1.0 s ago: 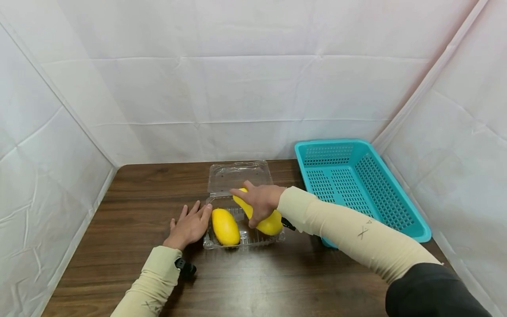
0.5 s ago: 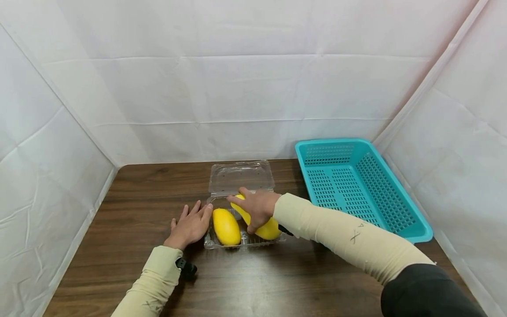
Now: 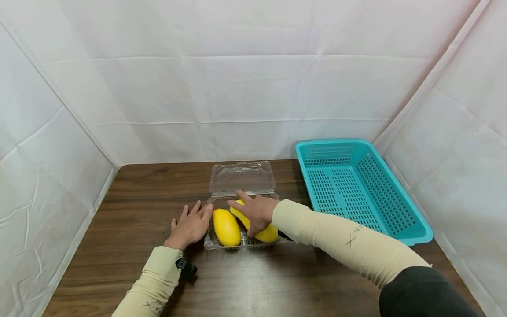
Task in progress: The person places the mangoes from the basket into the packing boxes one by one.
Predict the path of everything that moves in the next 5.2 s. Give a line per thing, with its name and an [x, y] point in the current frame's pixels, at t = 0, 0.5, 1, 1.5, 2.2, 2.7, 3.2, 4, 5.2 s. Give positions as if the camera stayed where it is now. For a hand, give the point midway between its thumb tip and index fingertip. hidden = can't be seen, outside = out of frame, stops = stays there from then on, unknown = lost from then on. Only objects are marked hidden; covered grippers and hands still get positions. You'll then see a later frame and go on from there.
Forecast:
right hand: [239, 216] [238, 216] [237, 212] [245, 200] [255, 188] [257, 183] [257, 178] [255, 170] [261, 168]

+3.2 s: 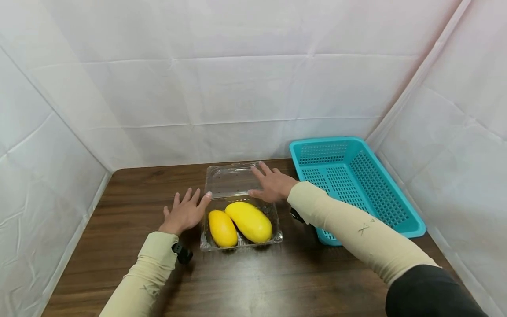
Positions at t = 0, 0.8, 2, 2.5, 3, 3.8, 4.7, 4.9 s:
clear plastic clamshell box: [238, 209] [238, 209] [241, 209] [243, 209] [243, 205] [239, 195] stops
right hand: [252, 178] [250, 171] [256, 168] [260, 163] [264, 152] [266, 147] [264, 153] [262, 154]

